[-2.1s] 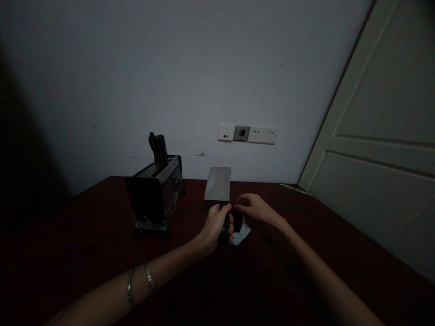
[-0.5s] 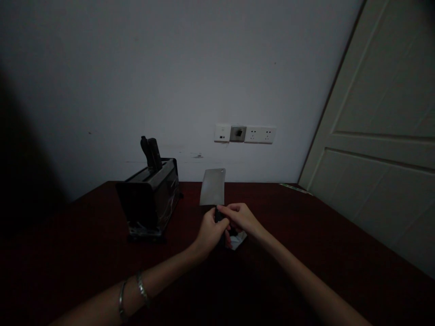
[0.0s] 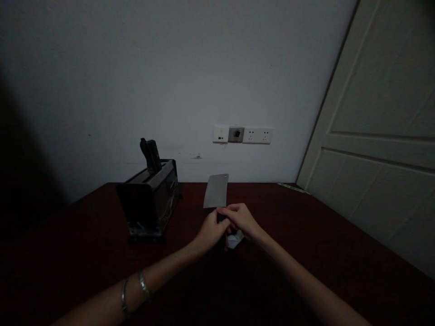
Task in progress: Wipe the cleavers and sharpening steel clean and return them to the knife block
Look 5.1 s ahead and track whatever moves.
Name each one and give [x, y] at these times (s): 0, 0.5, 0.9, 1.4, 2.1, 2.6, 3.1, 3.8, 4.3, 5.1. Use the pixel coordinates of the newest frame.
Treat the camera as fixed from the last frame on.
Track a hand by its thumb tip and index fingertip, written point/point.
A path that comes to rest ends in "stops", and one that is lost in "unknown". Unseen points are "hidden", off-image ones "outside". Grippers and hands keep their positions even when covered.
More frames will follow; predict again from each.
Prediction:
steel cleaver with black handle: [216, 199] [217, 200] [220, 203] [216, 199] [205, 208] [145, 115] [80, 109] [110, 130] [116, 134] [121, 137]
left hand: [231, 221]/[232, 221] [233, 217]/[232, 223] [221, 218]/[217, 223] [226, 236]/[242, 236] [209, 191]/[217, 180] [100, 0]/[118, 22] [54, 24]/[66, 24] [100, 67]/[102, 70] [110, 79]/[111, 81] [117, 87]/[118, 88]
right hand: [218, 208]/[224, 220] [219, 204]/[223, 214] [222, 204]/[229, 216] [220, 206]/[227, 218] [250, 186]/[244, 208] [245, 209]/[244, 223] [248, 218]/[245, 232] stops

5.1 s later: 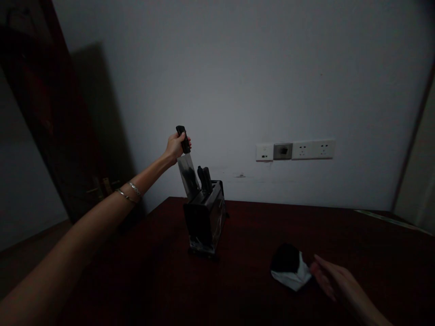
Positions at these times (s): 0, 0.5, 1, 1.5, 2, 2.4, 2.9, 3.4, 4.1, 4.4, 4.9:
steel cleaver with black handle: [187, 167] [187, 167] [188, 170] [191, 176] [192, 180] [193, 182] [194, 184] [196, 185] stops
left hand: [186, 132]/[186, 133] [187, 135]/[189, 134] [188, 139]/[191, 138] [190, 146]/[192, 144] [190, 154]/[193, 151] [193, 161]/[195, 159] [194, 168]/[197, 166] [196, 175]/[200, 173] [198, 180]/[202, 177] [198, 180]/[201, 175] [195, 185]/[202, 176]

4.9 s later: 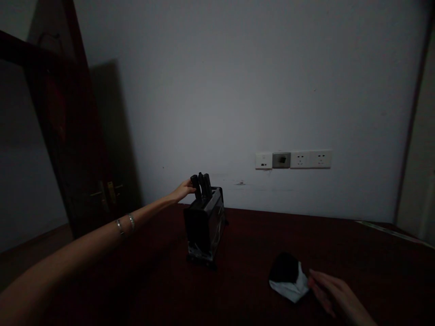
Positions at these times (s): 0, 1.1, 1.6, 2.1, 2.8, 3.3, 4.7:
broad steel cleaver with dark handle: [207, 186] [207, 186] [207, 186] [208, 186] [207, 187] [207, 182] [237, 147]
right hand: [313, 270]/[311, 293] [298, 260]/[297, 273] [231, 197]/[234, 189] [202, 190]/[207, 183] [203, 185]/[205, 185] [202, 171]/[204, 171] [230, 123]/[233, 119]

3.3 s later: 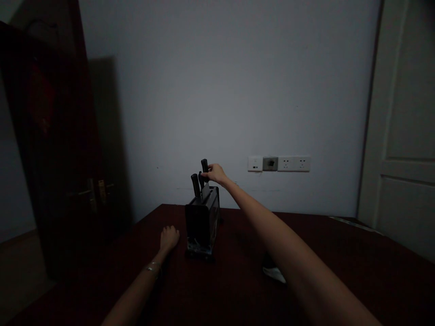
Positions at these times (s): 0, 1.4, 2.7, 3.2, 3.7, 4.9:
broad steel cleaver with dark handle: [206, 181] [240, 147] [285, 221] [284, 229] stops
left hand: [178, 232]/[174, 230] [177, 229]/[174, 228] [268, 249]/[274, 260] [282, 244]/[302, 275] [290, 253]/[302, 275] [307, 278]/[306, 289]
right hand: [202, 170]/[203, 170] [236, 126]/[238, 124] [291, 237]/[280, 223] [292, 254]/[277, 240] [292, 257]/[277, 244] [282, 234]/[279, 248]

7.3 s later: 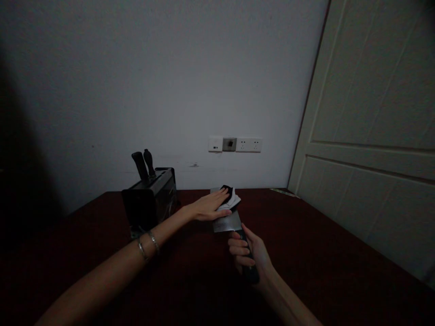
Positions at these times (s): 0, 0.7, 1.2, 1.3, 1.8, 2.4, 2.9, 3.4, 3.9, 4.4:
black and white cloth: [228, 198] [233, 220] [233, 217] [232, 216] [224, 203] [219, 193] [228, 214] [228, 212] [222, 194] [228, 204]
left hand: [230, 213]/[231, 195] [230, 229]/[241, 215] [230, 224]/[237, 209] [229, 222]/[235, 206] [224, 208]/[227, 194] [219, 197]/[223, 187] [228, 221]/[232, 204] [233, 220]/[234, 201] [225, 197]/[225, 185] [229, 207]/[230, 192]
right hand: [241, 226]/[241, 238] [240, 229]/[239, 240] [237, 225]/[234, 235] [235, 222]/[233, 233] [230, 222]/[228, 233] [232, 224]/[231, 237] [237, 222]/[236, 232] [236, 222]/[236, 233] [235, 223]/[234, 234] [240, 218]/[240, 230]

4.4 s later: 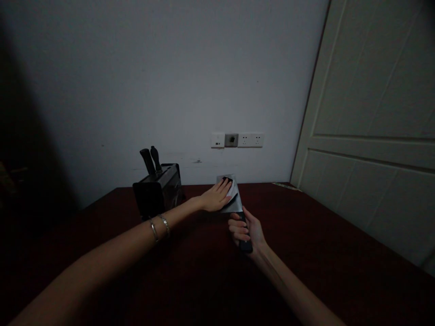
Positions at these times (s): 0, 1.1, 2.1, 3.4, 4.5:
black and white cloth: [228, 192] [221, 179] [234, 191] [239, 194] [229, 188]
left hand: [230, 198]/[231, 185] [222, 183]/[222, 172] [237, 200]/[239, 185] [243, 204]/[244, 190] [230, 195]/[231, 181]

